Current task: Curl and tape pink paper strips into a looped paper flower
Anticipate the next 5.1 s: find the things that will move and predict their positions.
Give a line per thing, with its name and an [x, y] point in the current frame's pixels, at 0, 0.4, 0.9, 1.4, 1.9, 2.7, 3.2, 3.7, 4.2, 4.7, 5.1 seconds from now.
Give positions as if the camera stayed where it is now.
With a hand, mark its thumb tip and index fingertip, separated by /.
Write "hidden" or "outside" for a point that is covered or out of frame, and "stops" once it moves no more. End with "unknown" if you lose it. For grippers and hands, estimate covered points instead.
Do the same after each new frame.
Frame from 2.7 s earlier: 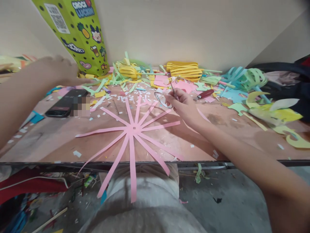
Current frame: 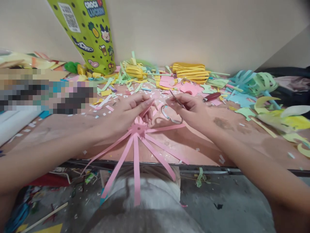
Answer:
pink paper strip flower: [139, 129] [138, 133] [139, 137] [139, 138] [140, 138] [140, 138] [140, 138] [140, 138] [140, 138] [139, 137] [139, 135]
thin white tape roll: [171, 113] [168, 121] [167, 124] [168, 126] [168, 126] [165, 120] [163, 119] stops
small thread snips: [175, 99] [173, 105] [171, 110] [170, 111] [170, 111] [169, 112] [168, 111] [168, 111] [168, 111] [167, 116] [167, 117]
left hand: [156, 101]/[152, 112] [153, 108]/[156, 113] [151, 114]/[157, 117] [150, 117]/[156, 121] [152, 117]/[158, 122] [151, 118]/[156, 122] [151, 117]/[156, 121] [151, 117]/[155, 122] [151, 117]/[155, 122] [153, 117]/[154, 123] [154, 114]/[150, 125]
right hand: [167, 103]/[165, 106] [162, 109]/[162, 113] [159, 118]/[160, 120] [160, 117]/[164, 122] [160, 118]/[164, 122] [159, 118]/[166, 122] [158, 118]/[163, 121] [159, 118]/[161, 120] [158, 118]/[162, 120] [160, 121]/[159, 123] [161, 122]/[156, 120]

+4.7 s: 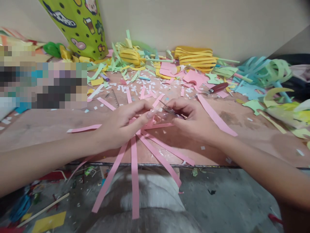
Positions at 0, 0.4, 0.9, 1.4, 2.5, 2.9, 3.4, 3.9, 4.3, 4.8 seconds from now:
thin white tape roll: [164, 116] [164, 115] [165, 118] [163, 113] [163, 109] [157, 101] [158, 99] [159, 100] [154, 103] [155, 105]
small thread snips: [170, 110] [170, 111] [177, 115] [175, 114] [187, 94] [173, 95] [168, 105] [164, 106] stops
left hand: [154, 112]/[155, 119] [155, 108]/[150, 121] [158, 118]/[156, 122] [156, 116]/[157, 123] [161, 115]/[164, 122] [155, 103]/[159, 108] [154, 104]/[159, 108] [155, 106]/[158, 111] [154, 108]/[159, 115] [152, 108]/[155, 112]
right hand: [162, 117]/[161, 119] [163, 118]/[157, 116] [176, 117]/[159, 111] [172, 116]/[162, 107] [175, 92]/[167, 97] [182, 77]/[185, 102] [165, 100]/[174, 113] [163, 101]/[166, 115] [164, 101]/[166, 113] [165, 99]/[171, 112]

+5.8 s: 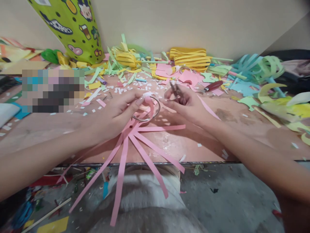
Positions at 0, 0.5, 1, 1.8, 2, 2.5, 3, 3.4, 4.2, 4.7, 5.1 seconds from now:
pink paper strip flower: [131, 127] [133, 130] [132, 131] [131, 132] [131, 133] [132, 134] [132, 134] [132, 132] [132, 130] stops
thin white tape roll: [146, 108] [152, 96] [160, 99] [160, 105] [159, 107] [159, 109] [160, 110] [159, 108] [152, 101] stops
small thread snips: [174, 91] [173, 97] [177, 99] [176, 98] [175, 99] [174, 100] [173, 99] [177, 92] [161, 104] [162, 105] [163, 106]
right hand: [159, 102]/[167, 103] [160, 101]/[161, 103] [167, 100]/[162, 102] [167, 97]/[160, 103] [163, 96]/[169, 107] [162, 99]/[170, 109] [161, 99]/[171, 109] [168, 91]/[161, 96] [163, 97]/[169, 116] [163, 99]/[167, 116] [160, 100]/[168, 117]

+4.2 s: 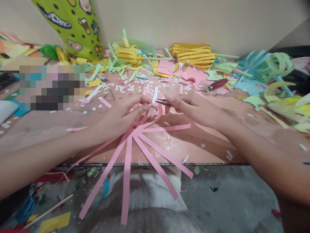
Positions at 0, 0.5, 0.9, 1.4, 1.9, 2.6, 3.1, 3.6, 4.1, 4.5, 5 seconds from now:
pink paper strip flower: [134, 129] [134, 128] [134, 129] [134, 129] [135, 129] [135, 128] [135, 129] [135, 129] [134, 131] [134, 135] [133, 140]
thin white tape roll: [155, 100] [156, 101] [156, 101] [156, 100] [156, 100] [156, 101] [156, 101] [155, 99] [157, 102] [178, 81] [184, 78]
small thread snips: [164, 102] [165, 104] [166, 105] [162, 105] [161, 105] [160, 105] [159, 106] [173, 89] [172, 93] [189, 74] [197, 68]
left hand: [149, 104]/[152, 108] [151, 106]/[154, 110] [152, 107]/[154, 110] [154, 109]/[156, 114] [156, 109]/[157, 116] [157, 109]/[156, 117] [156, 109]/[158, 117] [151, 108]/[155, 113] [150, 108]/[152, 112] [152, 115]/[155, 99] [161, 132]/[152, 128]
right hand: [166, 95]/[172, 115] [166, 98]/[170, 115] [164, 98]/[171, 117] [163, 100]/[160, 115] [160, 102]/[160, 118] [160, 99]/[164, 118] [160, 103]/[161, 119] [171, 82]/[177, 103] [165, 99]/[161, 96] [174, 82]/[183, 88] [178, 72]/[187, 83]

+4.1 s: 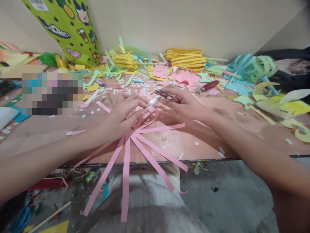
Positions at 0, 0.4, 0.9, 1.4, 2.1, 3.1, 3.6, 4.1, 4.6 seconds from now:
pink paper strip flower: [131, 131] [131, 135] [130, 141] [130, 131] [134, 133] [133, 132] stops
thin white tape roll: [152, 104] [170, 84] [175, 82] [178, 77] [169, 87] [158, 99] [156, 100] [159, 104] [158, 106]
small thread snips: [165, 95] [179, 78] [186, 72] [178, 78] [171, 92] [164, 110] [167, 114] [169, 111] [173, 110]
left hand: [145, 109]/[147, 113] [147, 116]/[150, 101] [156, 132]/[148, 128] [150, 117]/[147, 113] [152, 118]/[146, 106] [150, 107]/[150, 110] [147, 103]/[143, 115] [142, 102]/[143, 112] [148, 101]/[143, 116]
right hand: [159, 101]/[155, 98] [167, 85]/[176, 91] [170, 77]/[179, 86] [168, 86]/[176, 90] [157, 103]/[167, 101] [153, 115]/[166, 112] [158, 120]/[167, 116] [159, 116]/[157, 100] [161, 114]/[151, 91]

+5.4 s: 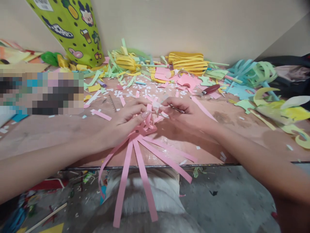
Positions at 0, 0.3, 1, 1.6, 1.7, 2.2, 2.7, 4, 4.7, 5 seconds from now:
thin white tape roll: [160, 111] [160, 117] [160, 118] [159, 117] [158, 118] [159, 118] [159, 118] [160, 119] [160, 115] [160, 115]
small thread snips: [178, 110] [178, 111] [176, 113] [176, 114] [176, 114] [176, 114] [175, 113] stops
left hand: [148, 112]/[147, 124] [149, 118]/[152, 126] [147, 118]/[151, 128] [146, 117]/[152, 126] [147, 117]/[152, 126] [147, 117]/[152, 125] [147, 118]/[151, 125] [149, 119]/[151, 124] [70, 86]/[50, 89] [71, 86]/[56, 87]
right hand: [161, 109]/[160, 115] [161, 113]/[167, 123] [161, 112]/[167, 124] [158, 112]/[162, 123] [158, 113]/[162, 123] [158, 113]/[161, 122] [158, 115]/[161, 122] [155, 114]/[163, 122] [159, 116]/[161, 122] [158, 117]/[162, 122]

